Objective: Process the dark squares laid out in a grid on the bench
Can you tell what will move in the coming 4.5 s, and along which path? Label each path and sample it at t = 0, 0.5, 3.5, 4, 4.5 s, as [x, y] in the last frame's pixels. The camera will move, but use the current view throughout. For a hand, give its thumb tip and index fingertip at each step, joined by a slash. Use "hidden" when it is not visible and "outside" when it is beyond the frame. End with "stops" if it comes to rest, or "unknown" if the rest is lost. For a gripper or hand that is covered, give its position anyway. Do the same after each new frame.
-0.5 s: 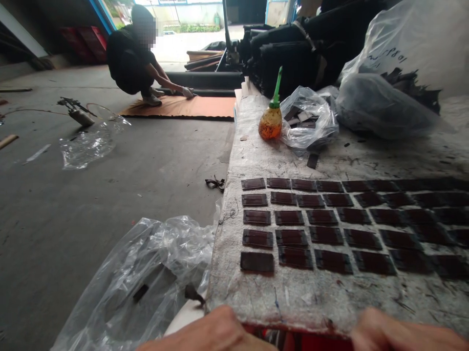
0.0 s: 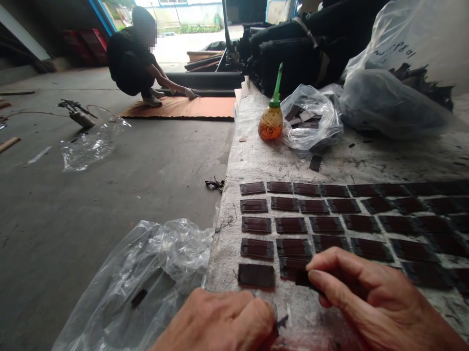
bunch of black fabric pieces: hidden [297, 297] outside outside outside
black fabric rectangle: [306, 279] [290, 268] [298, 270] stops
black fabric rectangle: hidden hidden hidden outside [274, 345]
right hand: [311, 273]/[308, 284] [297, 266]/[296, 276] [322, 325]/[309, 292] unknown

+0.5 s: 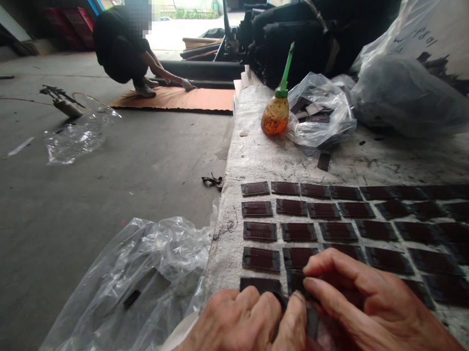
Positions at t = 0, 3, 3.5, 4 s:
bunch of black fabric pieces: [311, 322] hidden outside outside
black fabric rectangle: [299, 283] [309, 285] stops
right hand: [308, 281]/[307, 293] outside/[326, 318] unknown

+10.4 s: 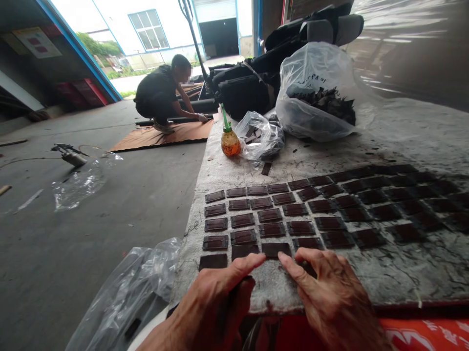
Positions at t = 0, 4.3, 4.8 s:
bunch of black fabric pieces: [229, 310] hidden [325, 277]
right hand: [306, 271]/[282, 256] [349, 267]/[332, 247] [342, 289]/[322, 275]

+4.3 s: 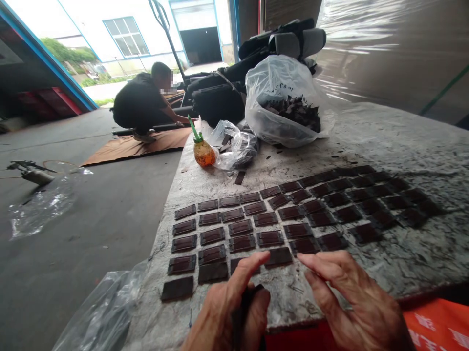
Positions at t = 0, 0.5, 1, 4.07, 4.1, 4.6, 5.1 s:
bunch of black fabric pieces: hidden [281, 299] [278, 279] outside outside outside [204, 343]
black fabric rectangle: hidden [305, 300] [313, 279] outside outside [265, 337] [275, 327]
right hand: [308, 282]/[293, 262] [304, 306]/[289, 291] [327, 300]/[312, 275] outside outside [270, 324]/[283, 324] [279, 317]/[294, 316]

